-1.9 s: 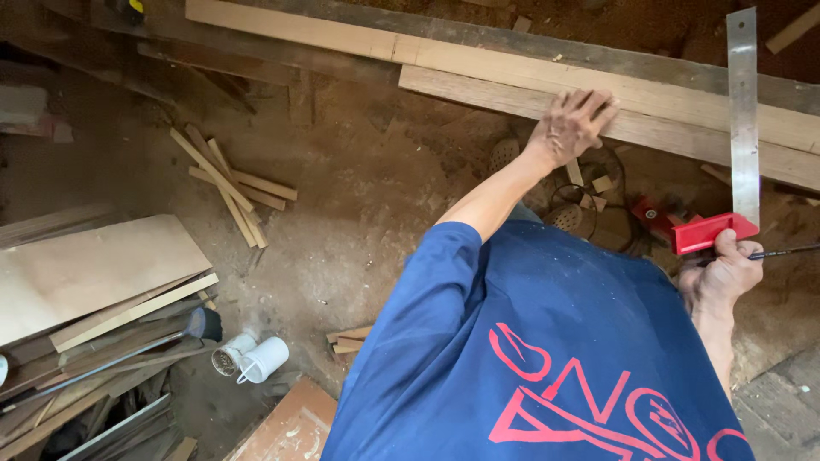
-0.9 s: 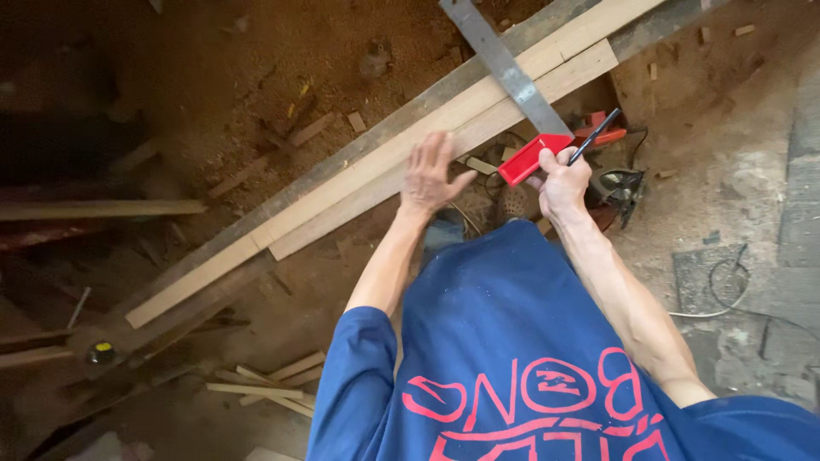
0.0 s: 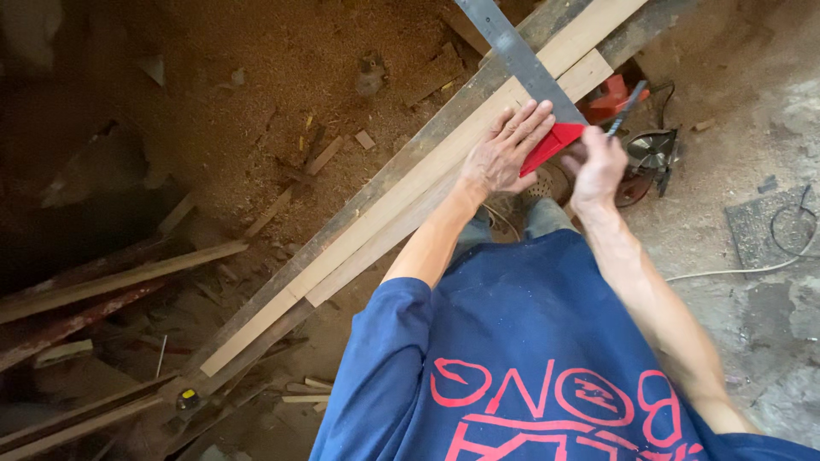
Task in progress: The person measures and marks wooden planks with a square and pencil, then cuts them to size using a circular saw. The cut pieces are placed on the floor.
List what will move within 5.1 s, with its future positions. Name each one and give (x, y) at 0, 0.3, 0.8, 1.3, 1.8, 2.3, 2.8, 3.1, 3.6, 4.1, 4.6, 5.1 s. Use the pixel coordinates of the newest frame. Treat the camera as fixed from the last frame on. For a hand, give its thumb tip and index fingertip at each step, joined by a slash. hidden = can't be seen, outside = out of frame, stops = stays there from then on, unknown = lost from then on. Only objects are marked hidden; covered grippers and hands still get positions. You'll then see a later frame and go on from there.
steel try square with red handle: (536, 79) (533, 75) (530, 75) (530, 74) (530, 73) (531, 72) (532, 75) (533, 78) (426, 159) (324, 261) (316, 255) (297, 289)
dark pencil: (624, 111) (636, 133) (613, 107) (660, 100) (611, 107) (599, 105) (600, 100) (631, 119) (503, 198) (351, 253) (335, 240) (313, 272)
left hand: (532, 178)/(549, 114) (533, 177)/(549, 113) (532, 174)/(549, 114) (534, 166)/(549, 114) (537, 170)/(550, 113) (536, 172)/(549, 113) (543, 170)/(551, 112) (534, 172)/(549, 115) (468, 197)/(439, 188) (351, 289)/(356, 282) (347, 271)/(352, 266) (323, 297)/(330, 287)
right hand: (592, 132)/(588, 139) (627, 122)/(616, 136) (561, 132)/(583, 140) (639, 101)/(624, 112) (592, 97)/(590, 94) (582, 99)/(584, 96) (587, 97)/(586, 92) (603, 118)/(607, 131) (460, 217)/(471, 205) (360, 274)/(367, 262) (350, 255)/(355, 252) (331, 290)/(325, 286)

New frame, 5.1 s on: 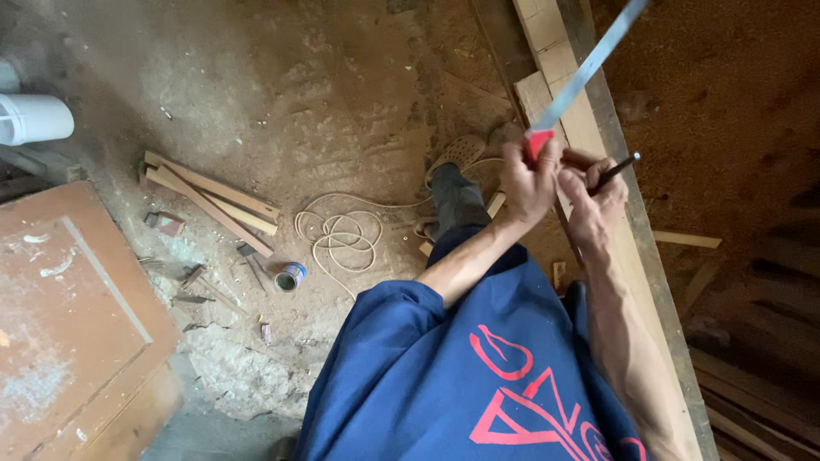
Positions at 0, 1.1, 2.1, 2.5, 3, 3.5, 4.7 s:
steel try square with red handle: (570, 92) (532, 113) stops
dark pencil: (614, 172) (629, 73) (634, 77) (637, 77) (641, 74) (674, 68) (646, 78)
left hand: (551, 145)/(549, 145) (635, 146)/(599, 89) (637, 149)/(601, 91) (638, 147)/(601, 88) (636, 149)/(601, 90) (636, 140)/(598, 89) (622, 148)/(597, 94)
right hand: (564, 168)/(577, 167) (614, 97)/(614, 98) (611, 99)/(620, 108) (613, 106)/(628, 110) (612, 104)/(630, 105) (668, 63)/(655, 75) (627, 89)/(628, 93)

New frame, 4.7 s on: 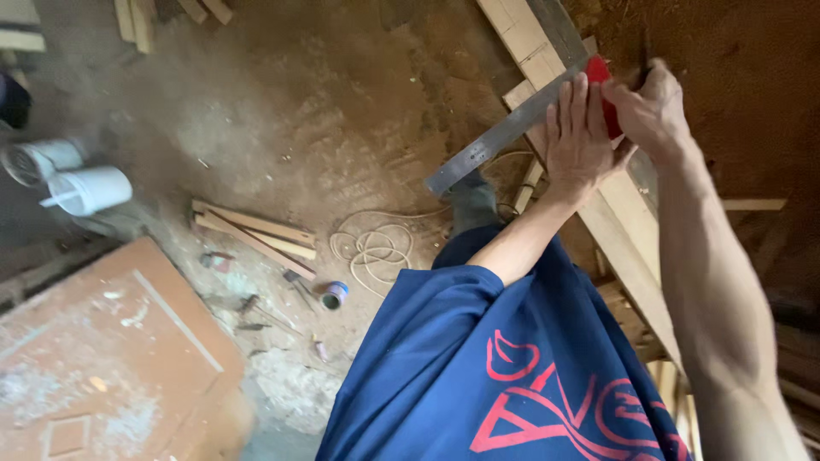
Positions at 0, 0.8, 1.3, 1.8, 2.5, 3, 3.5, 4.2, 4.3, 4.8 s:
steel try square with red handle: (528, 115) (757, 249) (714, 334) (720, 299) (731, 332) (646, 421) (606, 387) (541, 285) (548, 271) (556, 237)
dark pencil: (643, 64) (695, 320) (666, 385) (632, 355) (641, 375) (571, 401) (533, 371) (517, 283) (515, 275) (505, 260)
short wooden plank: (609, 230) (631, 253) (622, 285) (586, 265) outside (700, 313) (670, 293) (681, 311) stops
left hand: (631, 138)/(594, 87) (615, 196)/(541, 182) (573, 201)/(548, 191) (577, 202)/(592, 178) (811, 371)/(819, 314) (676, 343)/(720, 313) (647, 324)/(685, 311) (556, 368)/(577, 371) (541, 357)/(554, 354) (545, 297)/(551, 289)
right hand: (624, 78)/(626, 82) (704, 302)/(710, 322) (663, 363)/(660, 384) (647, 346)/(650, 367) (653, 366)/(643, 383) (604, 407)/(595, 415) (564, 378)/(558, 384) (524, 297)/(523, 297) (528, 288)/(525, 288) (513, 263)/(519, 266)

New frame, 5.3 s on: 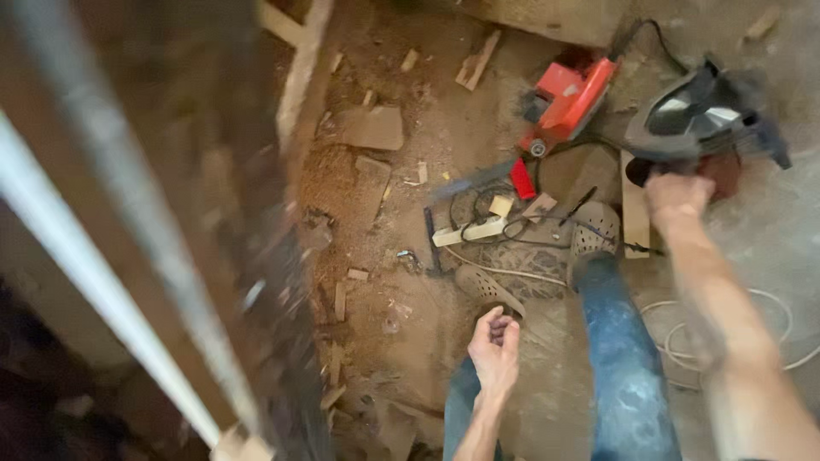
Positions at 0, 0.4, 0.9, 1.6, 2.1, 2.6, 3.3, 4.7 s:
short wooden plank: (241, 446) (241, 446) outside outside outside outside outside outside
red and grey circular saw: (702, 125) (690, 313) outside outside outside outside outside outside
left hand: (514, 323)/(501, 307) outside outside outside outside outside outside outside
right hand: (663, 193)/(667, 187) (691, 316)/(710, 294) outside outside outside outside outside outside

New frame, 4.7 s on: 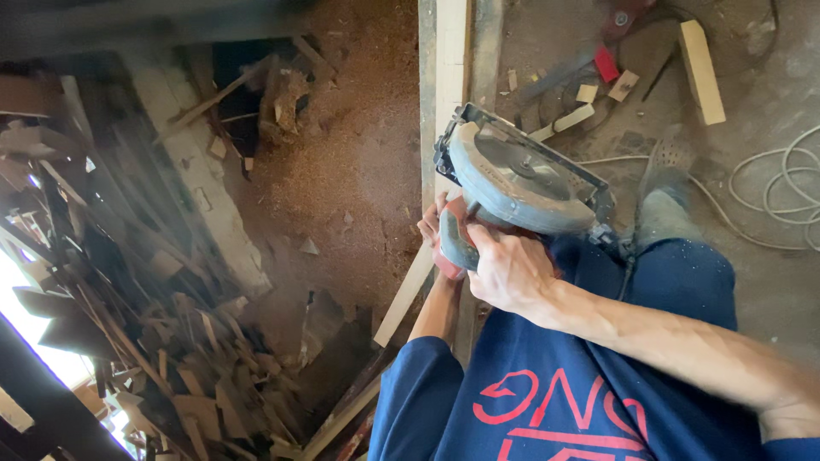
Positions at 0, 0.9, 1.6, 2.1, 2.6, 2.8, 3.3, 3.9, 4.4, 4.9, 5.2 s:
short wooden plank: (429, 243) (434, 259) (470, 244) (458, 195) (454, 217) (465, 211) (445, 226) (447, 221) stops
red and grey circular saw: (512, 186) (514, 196) (742, 167) (681, 195) (622, 218) (611, 211) (586, 231) (526, 204) (527, 196) (520, 192) (518, 193)
left hand: (466, 213)/(452, 194) (475, 200)/(455, 188) (516, 252)/(471, 261) (478, 285)/(449, 278) (458, 250)/(429, 235) (475, 231)/(442, 212) (469, 215)/(438, 197) (472, 198)/(443, 184) (483, 213)/(459, 194) stops
right hand: (471, 266)/(469, 226) (517, 248)/(515, 213) (744, 179)/(748, 160) (686, 213)/(687, 192) (614, 241)/(618, 222) (602, 248)/(611, 221) (576, 291)/(579, 252) (500, 282)/(499, 248) (493, 282)/(489, 240) (484, 276)/(480, 235) (481, 275)/(479, 237)

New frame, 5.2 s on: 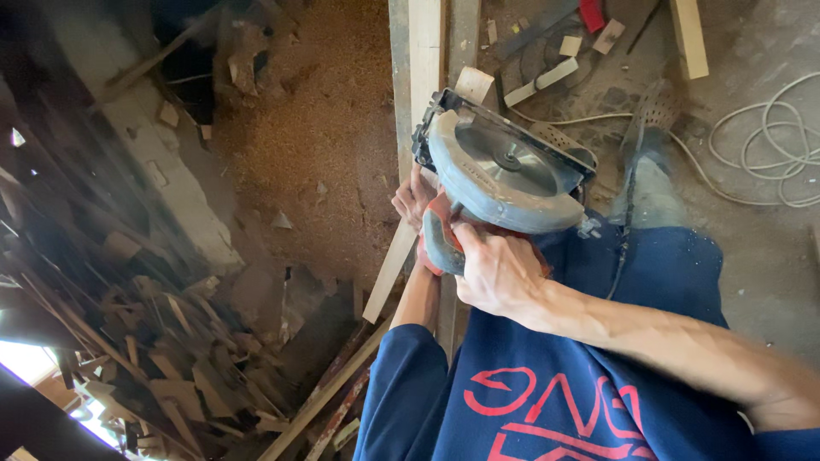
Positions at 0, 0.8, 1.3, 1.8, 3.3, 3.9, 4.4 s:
short wooden plank: (420, 199) (417, 201) (412, 208) (394, 254) (573, 69) (555, 92) (586, 152)
red and grey circular saw: (497, 177) (476, 171) (452, 168) (405, 183) outside outside (630, 1)
left hand: (454, 194)/(438, 173) (447, 196)/(438, 175) (443, 198)/(425, 173) (439, 189)/(419, 172) (596, 60)/(573, 49) (524, 157)/(516, 157) (603, 175)/(586, 167)
right hand: (460, 266)/(457, 225) (449, 260)/(446, 219) (434, 251)/(430, 216) (426, 238)/(422, 198) outside (665, 38)/(666, 30) (597, 144)/(597, 161)

